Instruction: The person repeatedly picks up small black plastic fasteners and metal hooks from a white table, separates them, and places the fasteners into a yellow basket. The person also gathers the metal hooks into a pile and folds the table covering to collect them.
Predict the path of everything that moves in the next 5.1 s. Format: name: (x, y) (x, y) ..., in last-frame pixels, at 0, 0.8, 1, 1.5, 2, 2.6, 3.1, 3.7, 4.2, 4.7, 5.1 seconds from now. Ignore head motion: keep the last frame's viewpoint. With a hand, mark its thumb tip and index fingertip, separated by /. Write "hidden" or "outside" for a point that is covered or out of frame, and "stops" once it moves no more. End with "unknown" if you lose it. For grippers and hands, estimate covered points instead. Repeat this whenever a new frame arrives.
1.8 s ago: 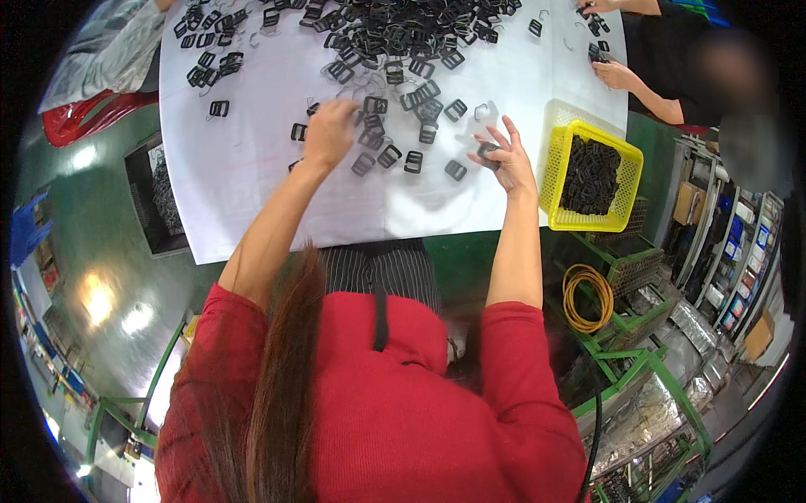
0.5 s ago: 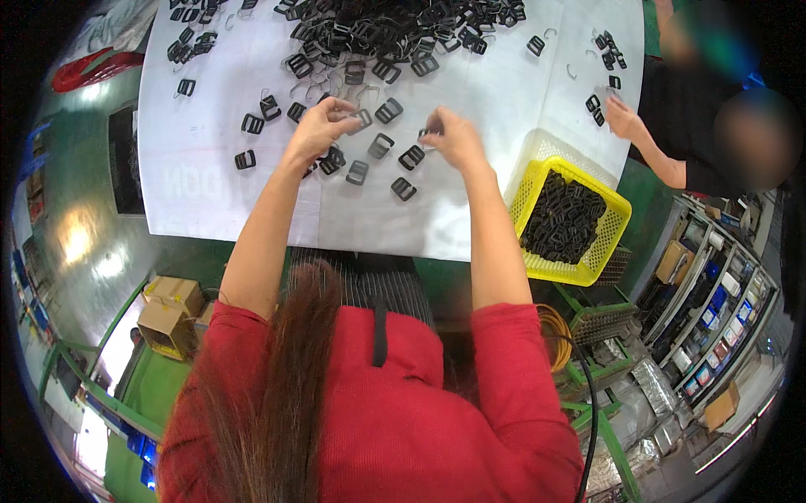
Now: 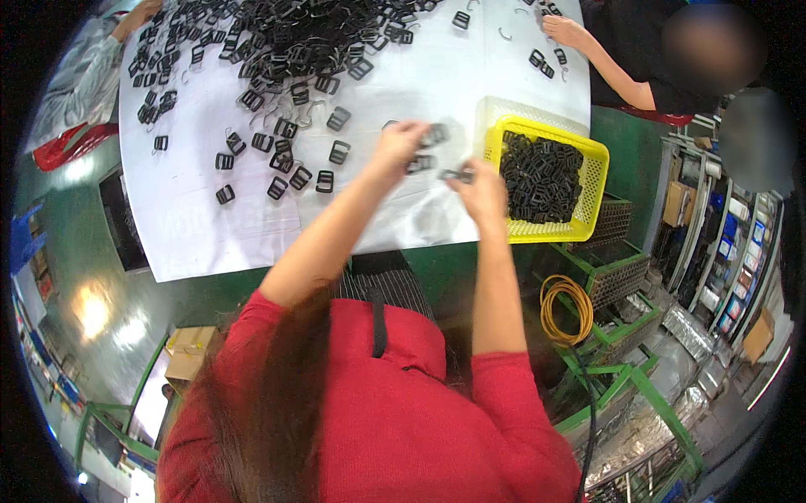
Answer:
black plastic buckle: (236, 143) (236, 143) (236, 143) (236, 143) (236, 143) (236, 143) (236, 143) (236, 143) (236, 143) (236, 143) (250, 134)
black plastic buckle: (224, 161) (224, 161) (224, 161) (224, 161) (224, 161) (234, 161) (314, 134) hidden hidden hidden hidden
black plastic buckle: (325, 181) (325, 181) (325, 181) (325, 181) (325, 181) (325, 181) (325, 181) (325, 181) (327, 178) (270, 143) hidden
black plastic buckle: (339, 152) (339, 152) (336, 151) (306, 135) hidden hidden hidden hidden hidden hidden hidden
left hand: (428, 123)/(433, 127) (328, 143)/(327, 133) (272, 138)/(261, 139) (284, 156)/(270, 150) (196, 147)/(208, 153) (238, 163)/(232, 162) (312, 136)/(312, 144) (436, 137)/(432, 117) (285, 148)/(284, 142) (277, 181)/(277, 181) (295, 192)/(280, 183)
right hand: (446, 183)/(461, 173) (364, 186)/(373, 165) (339, 160)/(353, 140) (302, 113)/(316, 114) (305, 116)/(317, 117) (312, 151)/(323, 144) (395, 163)/(400, 162) (521, 170)/(542, 158) (323, 189)/(329, 169) (273, 133)/(275, 130) (250, 127)/(262, 113)

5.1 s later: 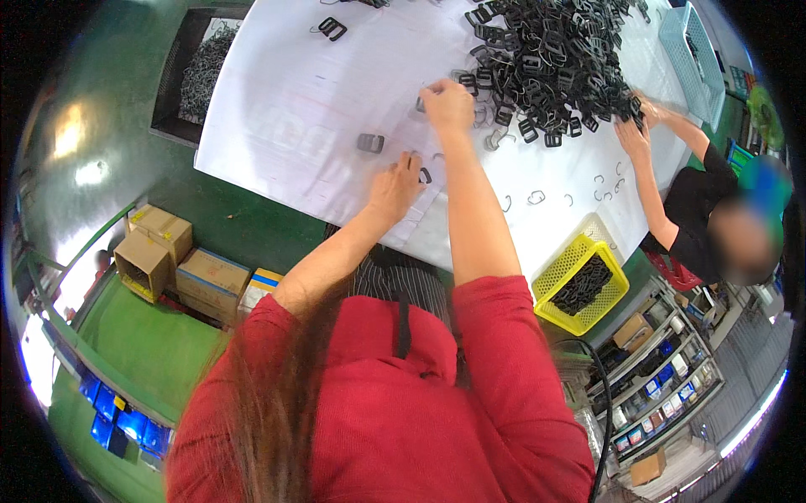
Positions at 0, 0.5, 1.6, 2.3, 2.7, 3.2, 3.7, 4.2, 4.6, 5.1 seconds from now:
left hand: (421, 182)/(413, 166) (367, 158)/(365, 148) (515, 132)/(516, 119) (479, 102)/(476, 98) (485, 97)/(496, 82) (528, 185)/(538, 173) (532, 124)/(528, 110) (535, 117)/(530, 117) (528, 158)/(518, 144) (519, 146)/(510, 146)
right hand: (420, 93)/(438, 89) (423, 109)/(444, 88) (560, 213)/(577, 201) (510, 146)/(515, 131) (555, 227)/(566, 212) (549, 204)/(558, 205) (538, 204)/(552, 203) (532, 199)/(550, 200) (531, 200)/(546, 204) (562, 212)/(561, 210)

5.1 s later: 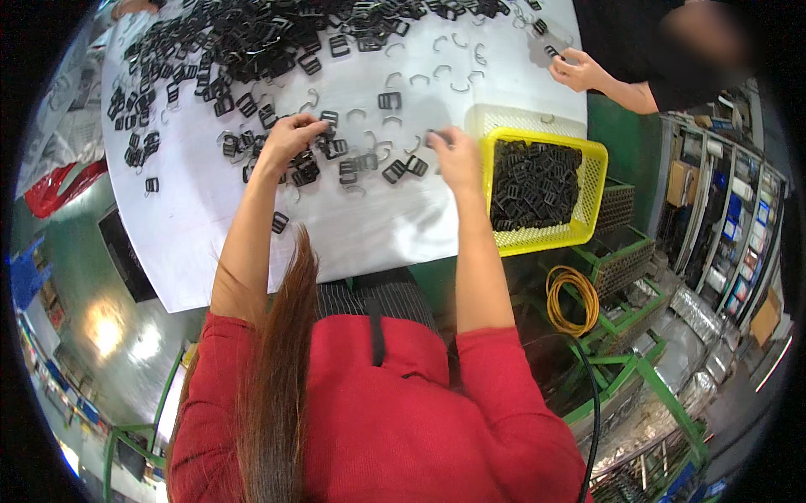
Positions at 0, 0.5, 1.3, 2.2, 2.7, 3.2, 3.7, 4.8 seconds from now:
left hand: (325, 124)/(324, 130) (327, 125)/(328, 130) (288, 150)/(293, 146) (373, 121)/(365, 100) (302, 134)/(300, 138) (327, 144)/(320, 144) (238, 176)/(240, 177) (234, 96)/(222, 81)
right hand: (430, 138)/(435, 135) (418, 165)/(430, 152) (368, 115)/(368, 91) (442, 176)/(449, 162) (414, 164)/(413, 163) (382, 151)/(391, 151) (393, 120)/(389, 122) (253, 89)/(255, 75)

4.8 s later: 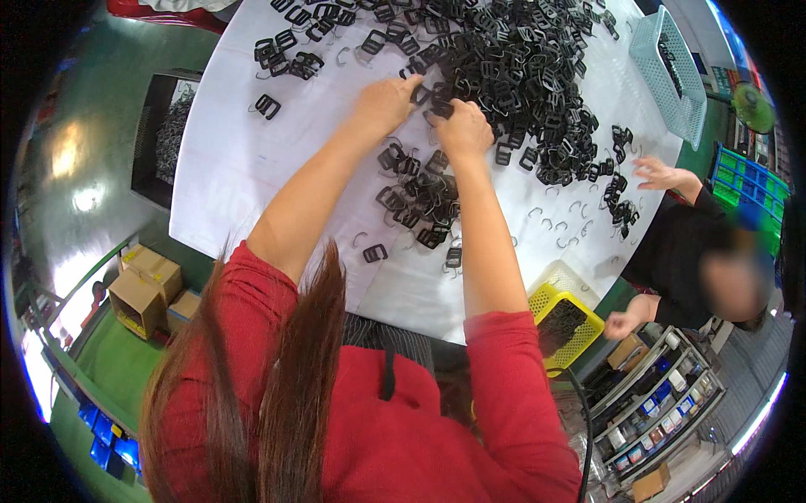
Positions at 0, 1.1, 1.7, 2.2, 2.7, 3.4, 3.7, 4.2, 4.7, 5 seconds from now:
bunch of black buckles with hooks: (422, 195) (422, 195) (445, 188) (436, 212) stops
left hand: (415, 105)/(417, 80) (558, 318)/(570, 288) (439, 186)/(446, 163) (402, 167)/(408, 155) (439, 168)/(434, 152) (434, 146)/(435, 142) (443, 130)/(444, 139) (468, 196)/(464, 185) (473, 206)/(465, 192) (470, 206)/(463, 199)
right hand: (438, 119)/(448, 108) (564, 325)/(580, 328) (430, 184)/(454, 159) (500, 201)/(506, 193) (494, 180)/(500, 171) (497, 149)/(512, 154) (512, 182)/(513, 185) (509, 207)/(510, 211) (478, 225)/(499, 220) (497, 255)/(498, 256)

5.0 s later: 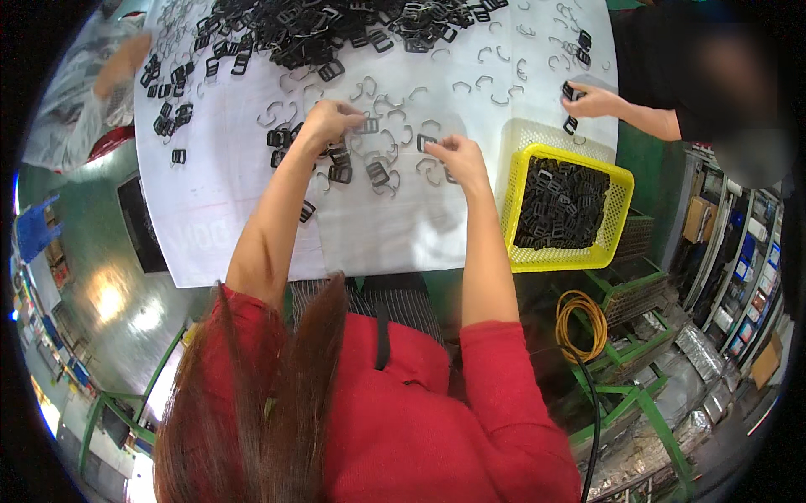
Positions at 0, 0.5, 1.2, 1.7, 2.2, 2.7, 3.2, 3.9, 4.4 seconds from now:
left hand: (365, 121)/(361, 121) (354, 100)/(361, 109) (340, 118)/(331, 113) (357, 131)/(346, 116) (274, 142)/(276, 143) (245, 149)/(251, 146) (293, 185)/(286, 184) (415, 177)/(417, 172) (387, 137)/(381, 112)
right hand: (426, 149)/(436, 151) (561, 192)/(573, 188) (364, 185)/(378, 162) (382, 135)/(382, 128) (328, 86)/(344, 72) (294, 136)/(301, 122) (320, 130)/(331, 127) (483, 186)/(483, 186) (476, 170)/(481, 153)

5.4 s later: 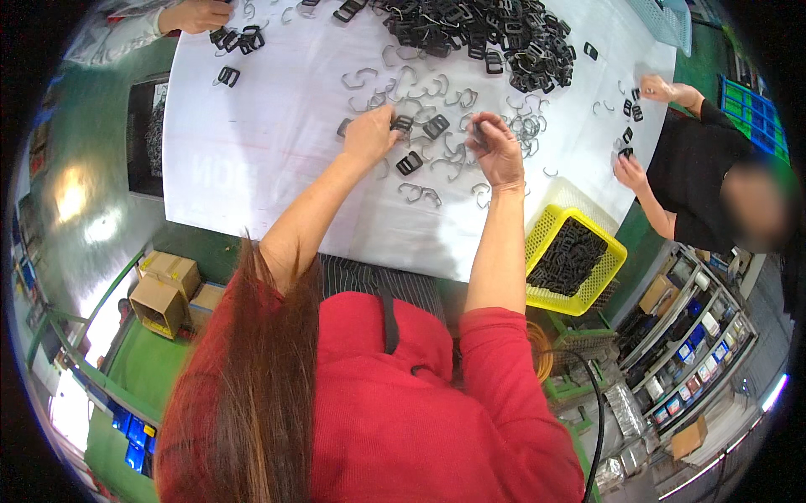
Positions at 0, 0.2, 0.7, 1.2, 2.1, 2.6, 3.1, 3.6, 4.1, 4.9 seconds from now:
pile of metal hooks: (441, 126) (441, 126) (441, 126) (441, 126) (441, 126) (441, 126) (427, 129) (413, 150) (346, 142) (258, 156)
white table covering: (416, 138) (416, 138) (416, 138) (416, 138) (416, 138) (416, 138) (416, 138) (416, 138) (416, 138) (426, 116)
left hand: (400, 133)/(389, 119) (380, 134)/(374, 133) (334, 130)/(337, 133) (338, 129)/(327, 133) (548, 245)/(546, 231) (368, 82)/(351, 59) (432, 89)/(433, 60) (351, 128)/(350, 101) (326, 151)/(324, 126) (348, 166)/(354, 145)
right hand: (482, 122)/(476, 116) (451, 123)/(458, 124) (439, 162)/(439, 153) (426, 175)/(428, 166) (569, 255)/(575, 256) (526, 160)/(553, 157) (454, 93)/(474, 73) (508, 179)/(528, 167) (348, 133)/(358, 111) (411, 120)/(424, 122)

